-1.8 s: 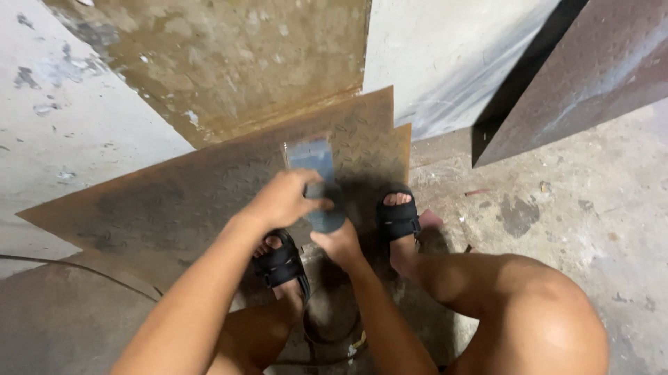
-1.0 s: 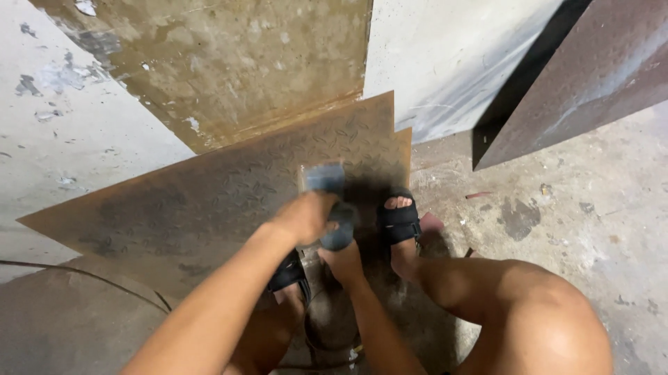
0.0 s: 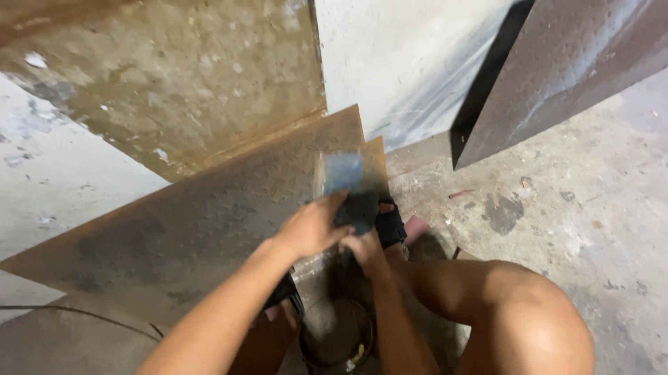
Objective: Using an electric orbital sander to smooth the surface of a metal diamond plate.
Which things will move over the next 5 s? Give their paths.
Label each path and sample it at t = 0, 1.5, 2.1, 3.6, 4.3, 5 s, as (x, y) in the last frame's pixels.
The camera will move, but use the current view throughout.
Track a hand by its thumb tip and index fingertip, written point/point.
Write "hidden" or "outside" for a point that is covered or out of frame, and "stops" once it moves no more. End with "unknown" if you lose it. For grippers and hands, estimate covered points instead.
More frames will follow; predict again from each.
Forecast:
blue electric orbital sander: (348, 191) (341, 170) (336, 176) (351, 286) stops
left hand: (355, 232)/(349, 197) (355, 202)/(342, 181) (347, 207)/(335, 186) (380, 307)/(346, 291) (383, 318)/(350, 301) (381, 315)/(350, 299)
right hand: (343, 238)/(344, 247) (347, 214)/(357, 225) (338, 213)/(346, 217) (345, 362)/(346, 371) outside outside

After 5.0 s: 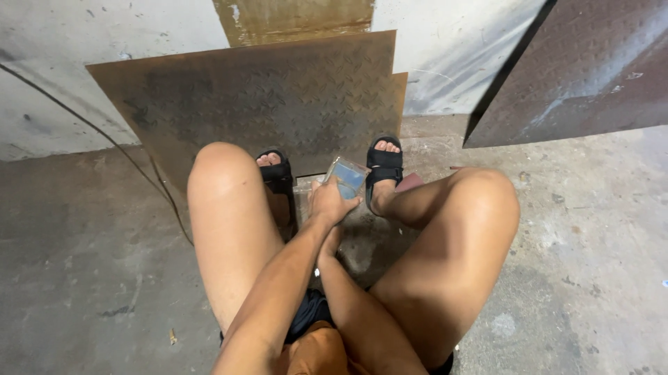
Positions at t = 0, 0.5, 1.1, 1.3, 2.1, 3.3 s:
blue electric orbital sander: (343, 183) (345, 185) (329, 157) (314, 130) (315, 107) (331, 119)
left hand: (361, 199)/(340, 186) (363, 202)/(340, 189) (334, 165)/(303, 151) (312, 129)/(280, 142) (308, 98)/(301, 124) (325, 131)/(316, 151)
right hand: (336, 274)/(334, 271) (308, 257)/(308, 252) (318, 199)/(319, 192) (328, 167)/(329, 158) (344, 132)/(345, 117) (363, 144)/(359, 124)

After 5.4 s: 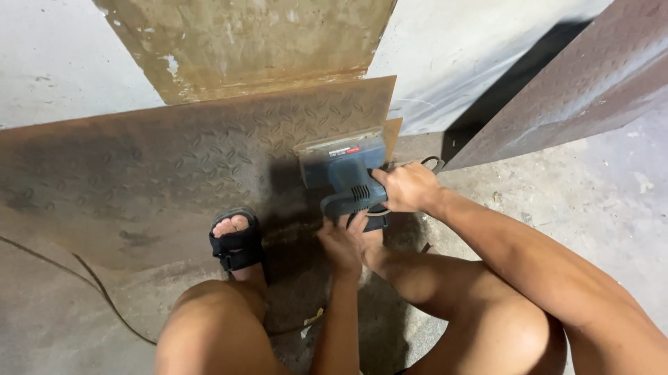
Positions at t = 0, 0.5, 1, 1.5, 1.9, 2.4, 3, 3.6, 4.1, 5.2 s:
blue electric orbital sander: (345, 174) (337, 166) (332, 170) (301, 161) (318, 170) (345, 163) (340, 166) (346, 162) (337, 172) (348, 168)
left hand: (323, 213)/(345, 200) (307, 195)/(323, 182) (295, 199)/(318, 184) (269, 199)/(289, 175) (285, 203)/(307, 181) (317, 187)/(344, 173) (302, 198)/(328, 179) (308, 190)/(331, 170) (302, 201)/(325, 182) (314, 199)/(325, 183)
right hand: (384, 204)/(375, 175) (374, 197)/(369, 170) (373, 200)/(365, 173) (344, 192)/(341, 168) (360, 203)/(352, 177) (388, 201)/(379, 170) (383, 196)/(369, 167) (392, 196)/(379, 160) (382, 203)/(369, 170) (391, 202)/(382, 167)

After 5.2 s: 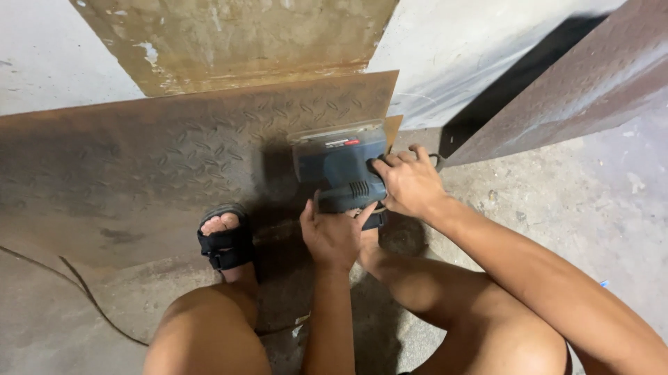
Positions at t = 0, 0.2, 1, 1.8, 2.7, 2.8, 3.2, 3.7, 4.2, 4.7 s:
blue electric orbital sander: (341, 167) (343, 162) (331, 169) (312, 168) (329, 156) (321, 157) (296, 174) (319, 178) (348, 160) (331, 143)
left hand: (305, 200)/(317, 183) (308, 202)/(317, 180) (306, 205)/(321, 189) (285, 214)/(310, 201) (297, 198)/(319, 177) (290, 201)/(312, 180) (269, 217)/(289, 199) (290, 218)/(314, 201) (323, 196)/(344, 184) (301, 182)/(325, 168)
right hand: (385, 202)/(377, 165) (388, 193)/(381, 159) (369, 205)/(368, 177) (353, 202)/(348, 170) (367, 193)/(370, 156) (361, 193)/(362, 156) (336, 201)/(340, 181) (363, 209)/(359, 185) (387, 199)/(389, 172) (365, 187)/(370, 147)

